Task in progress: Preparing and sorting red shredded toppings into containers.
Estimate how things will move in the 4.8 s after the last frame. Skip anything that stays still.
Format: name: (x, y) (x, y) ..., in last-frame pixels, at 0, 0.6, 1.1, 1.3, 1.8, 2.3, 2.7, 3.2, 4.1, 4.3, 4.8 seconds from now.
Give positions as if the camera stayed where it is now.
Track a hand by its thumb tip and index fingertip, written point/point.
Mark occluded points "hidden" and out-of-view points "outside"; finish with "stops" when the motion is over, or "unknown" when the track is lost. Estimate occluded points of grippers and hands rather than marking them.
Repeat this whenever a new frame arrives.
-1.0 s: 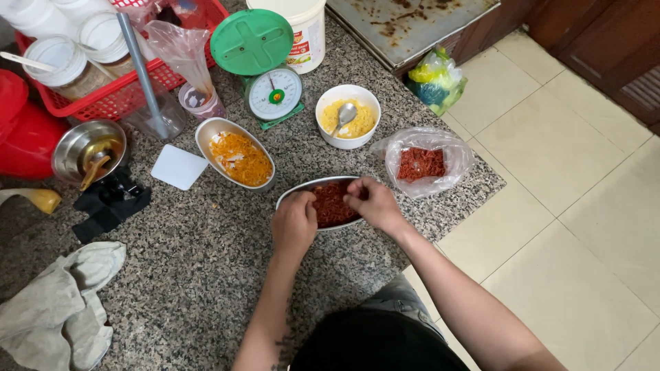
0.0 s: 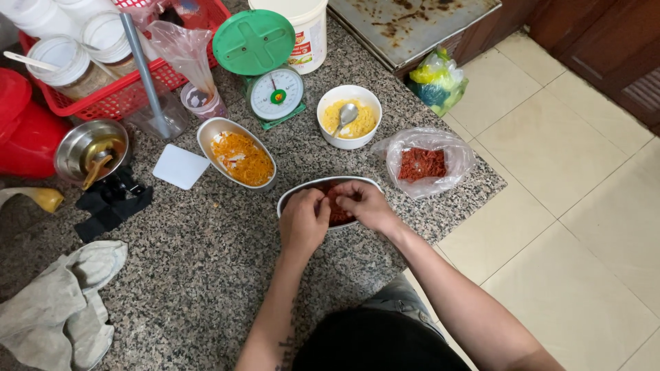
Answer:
left hand: (325, 200)/(322, 202) (333, 202)/(329, 199) (316, 197)/(317, 198) (310, 197)/(311, 199) (321, 202)/(319, 201) (333, 201)/(331, 193) (315, 195)/(316, 197) (330, 199)/(329, 201) (322, 194)/(327, 197) (325, 195)/(328, 197) (310, 200)/(312, 199)

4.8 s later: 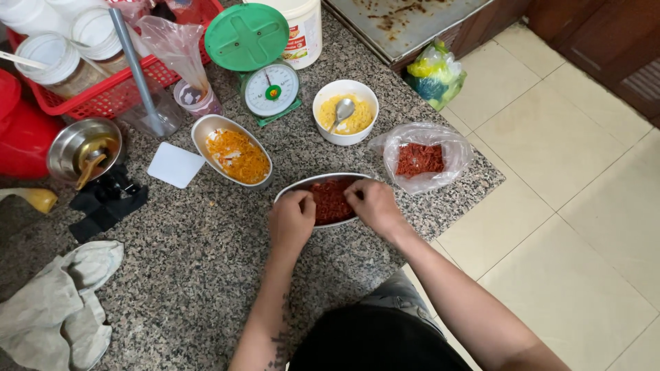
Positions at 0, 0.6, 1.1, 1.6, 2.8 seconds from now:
left hand: (308, 198)/(311, 198) (323, 199)/(325, 192) (321, 193)/(319, 199) (332, 199)/(330, 194) (326, 194)/(324, 193)
right hand: (347, 197)/(346, 196) (352, 188)/(342, 183) stops

